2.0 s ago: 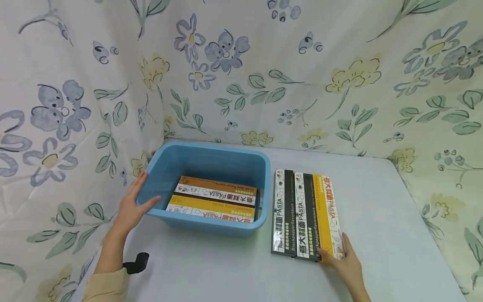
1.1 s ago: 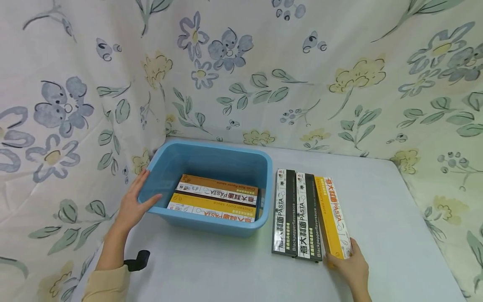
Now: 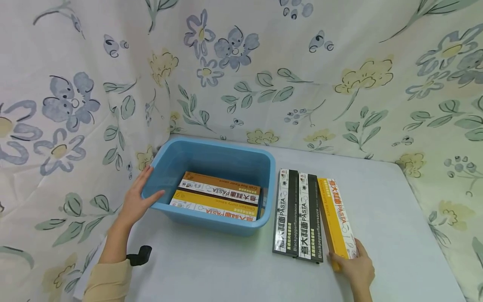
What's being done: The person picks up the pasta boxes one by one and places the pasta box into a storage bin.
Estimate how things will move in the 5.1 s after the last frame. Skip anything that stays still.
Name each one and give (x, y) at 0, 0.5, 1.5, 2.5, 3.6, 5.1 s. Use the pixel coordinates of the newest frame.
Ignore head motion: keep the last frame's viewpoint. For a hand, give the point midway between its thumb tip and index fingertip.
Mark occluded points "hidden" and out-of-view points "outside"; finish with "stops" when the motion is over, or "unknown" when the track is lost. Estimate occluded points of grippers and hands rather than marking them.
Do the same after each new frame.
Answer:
yellow and white pasta box: (337, 219) (347, 219) (336, 203) (325, 192) (273, 187) (226, 182)
right hand: (346, 249) (358, 249) (357, 231) (348, 219) (298, 206) (253, 193)

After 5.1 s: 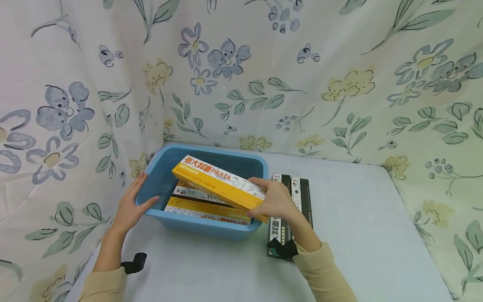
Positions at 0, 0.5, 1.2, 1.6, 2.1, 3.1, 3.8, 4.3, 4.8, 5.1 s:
yellow and white pasta box: (221, 186) (217, 197) (212, 201) (208, 202) (206, 205) (206, 210) stops
right hand: (247, 197) (239, 203) (226, 202) (219, 203) (213, 208) (217, 212) (243, 201) (281, 195) (301, 208) (310, 226)

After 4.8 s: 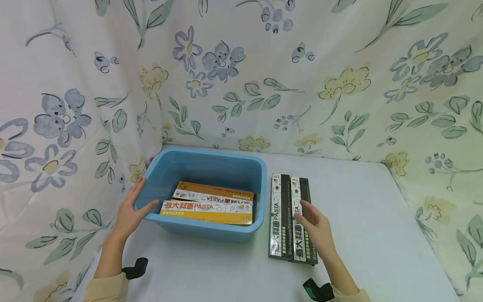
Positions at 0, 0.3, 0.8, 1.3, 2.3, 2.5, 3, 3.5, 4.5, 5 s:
black and white pasta box: (303, 219) (303, 219) (302, 215) (308, 213) (312, 215) (314, 214) (319, 206) (319, 198) (288, 192) (264, 191)
right hand: (299, 208) (309, 225) (304, 243) (317, 244) (322, 241) (324, 240) (330, 233) (331, 225) (310, 214) (294, 207)

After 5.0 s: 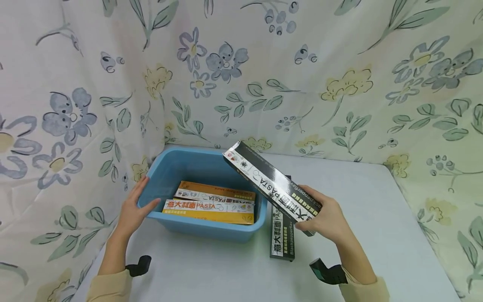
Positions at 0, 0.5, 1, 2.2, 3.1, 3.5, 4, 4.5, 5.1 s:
black and white pasta box: (274, 185) (252, 183) (233, 180) (217, 186) (215, 187) (210, 186) (215, 188) stops
right hand: (296, 207) (280, 200) (260, 191) (233, 185) (225, 185) (219, 184) (224, 179) (239, 165) (253, 167)

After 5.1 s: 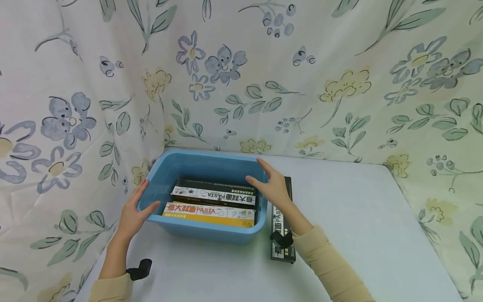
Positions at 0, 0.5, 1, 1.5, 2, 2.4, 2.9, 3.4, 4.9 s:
black and white pasta box: (281, 221) (281, 221) (281, 221) (281, 221) (281, 221) (283, 211) (284, 213) (286, 214) (299, 203)
right hand: (252, 168) (275, 184) (283, 201) (289, 218) (285, 227) (284, 230) (283, 230) (287, 232) (301, 224)

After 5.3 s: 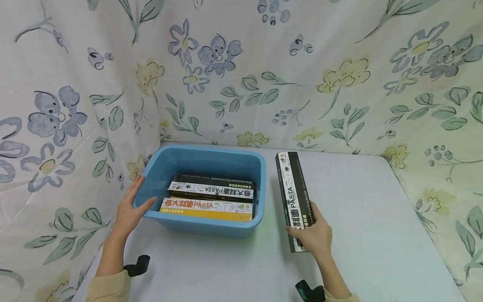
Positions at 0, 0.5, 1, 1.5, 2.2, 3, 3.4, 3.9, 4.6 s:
black and white pasta box: (294, 200) (294, 197) (295, 194) (286, 189) (268, 189) (245, 189) (234, 191) (217, 189) (204, 202)
right hand: (301, 215) (301, 213) (302, 211) (294, 206) (278, 206) (260, 204) (252, 202) (234, 194) (214, 203)

